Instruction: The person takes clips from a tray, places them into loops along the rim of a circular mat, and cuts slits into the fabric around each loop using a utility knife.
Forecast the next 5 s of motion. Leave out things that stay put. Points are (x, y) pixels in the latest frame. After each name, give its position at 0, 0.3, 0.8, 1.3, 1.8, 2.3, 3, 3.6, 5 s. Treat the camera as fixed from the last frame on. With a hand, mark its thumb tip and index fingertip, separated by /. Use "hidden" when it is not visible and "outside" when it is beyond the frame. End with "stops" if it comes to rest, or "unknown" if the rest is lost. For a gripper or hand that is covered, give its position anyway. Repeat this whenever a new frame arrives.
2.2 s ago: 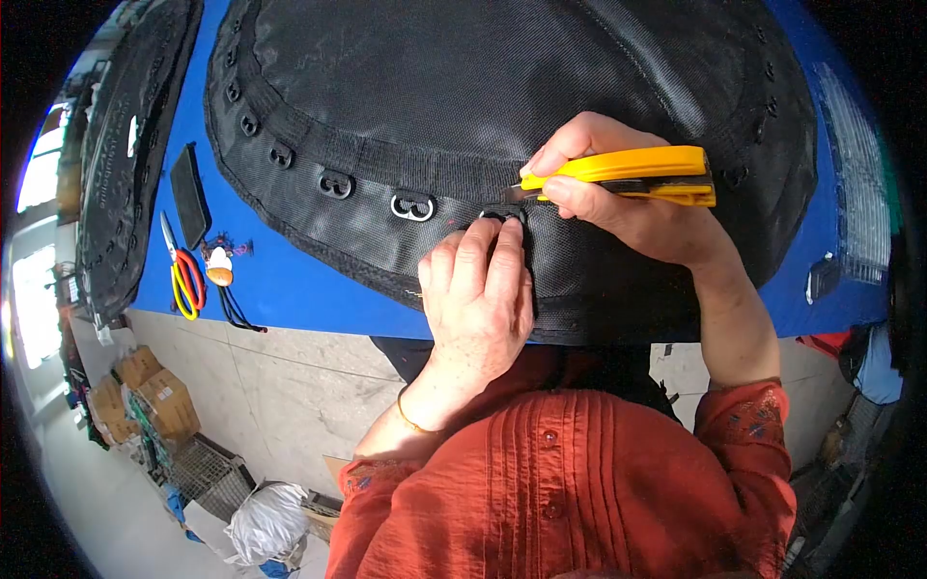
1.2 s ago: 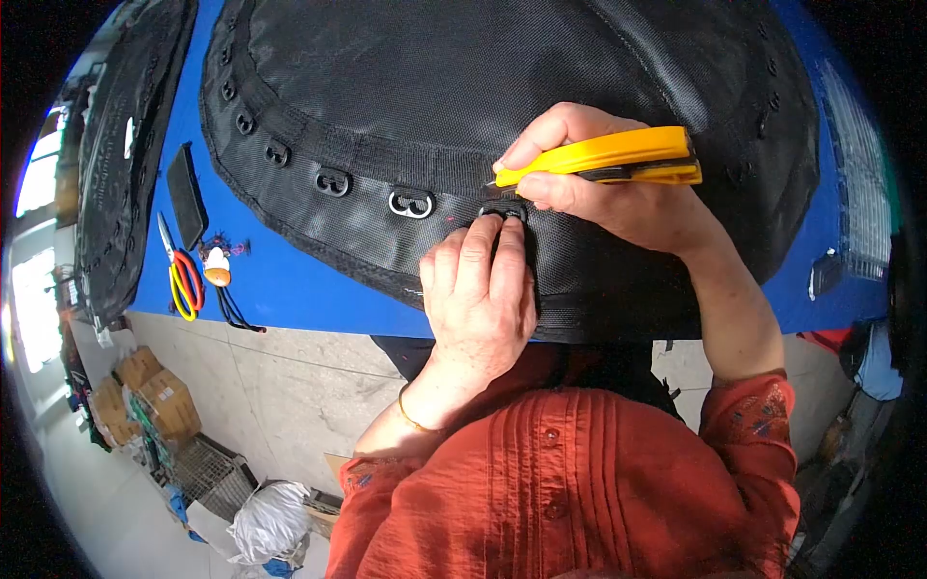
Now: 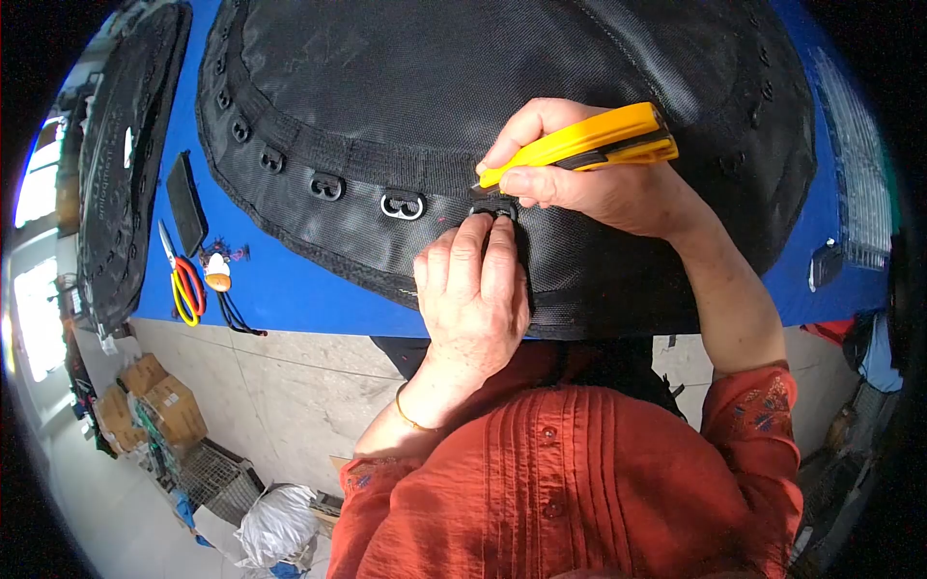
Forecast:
yellow utility knife: (582, 146) (586, 145) (599, 145) (605, 151) (620, 151) (623, 148) (589, 159) (597, 156) (605, 157)
right hand: (506, 186)/(504, 168) (508, 186)/(505, 166) (525, 182)/(518, 166) (532, 187)/(519, 169) (547, 188)/(534, 170) (554, 182)/(546, 171) (518, 195)/(504, 174) (521, 195)/(517, 176) (530, 194)/(521, 177)

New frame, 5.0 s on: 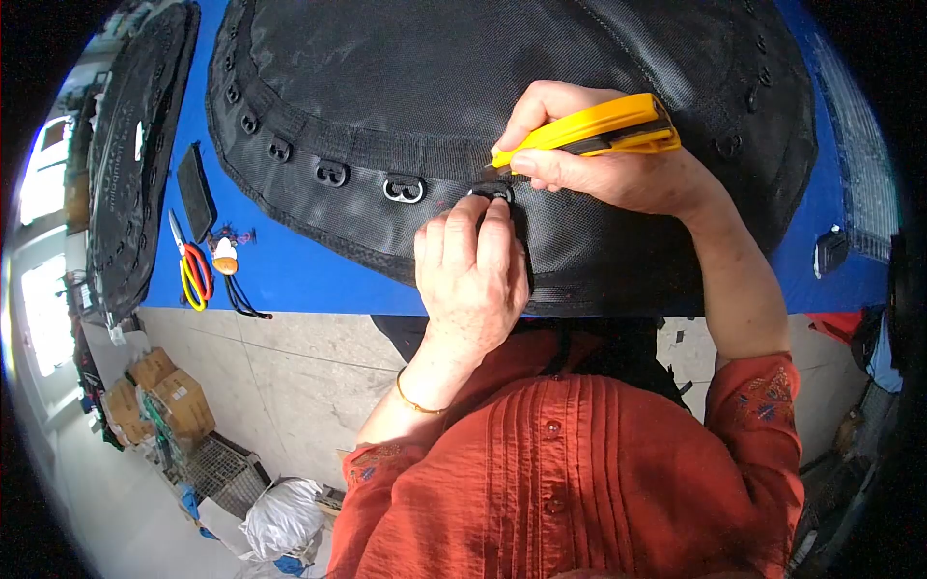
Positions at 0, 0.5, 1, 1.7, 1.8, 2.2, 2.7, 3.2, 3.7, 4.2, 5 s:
yellow utility knife: (589, 130) (589, 132) (597, 130) (604, 129) (605, 129) (611, 129) (608, 142) (620, 115) (606, 106) (560, 111) (560, 114)
right hand: (518, 167)/(510, 152) (519, 168)/(511, 153) (524, 166)/(529, 152) (532, 167)/(535, 153) (533, 167)/(536, 153) (540, 167)/(539, 150) (537, 184)/(538, 151) (544, 145)/(540, 128) (523, 148)/(516, 133) (488, 157)/(486, 142) (497, 162)/(485, 148)

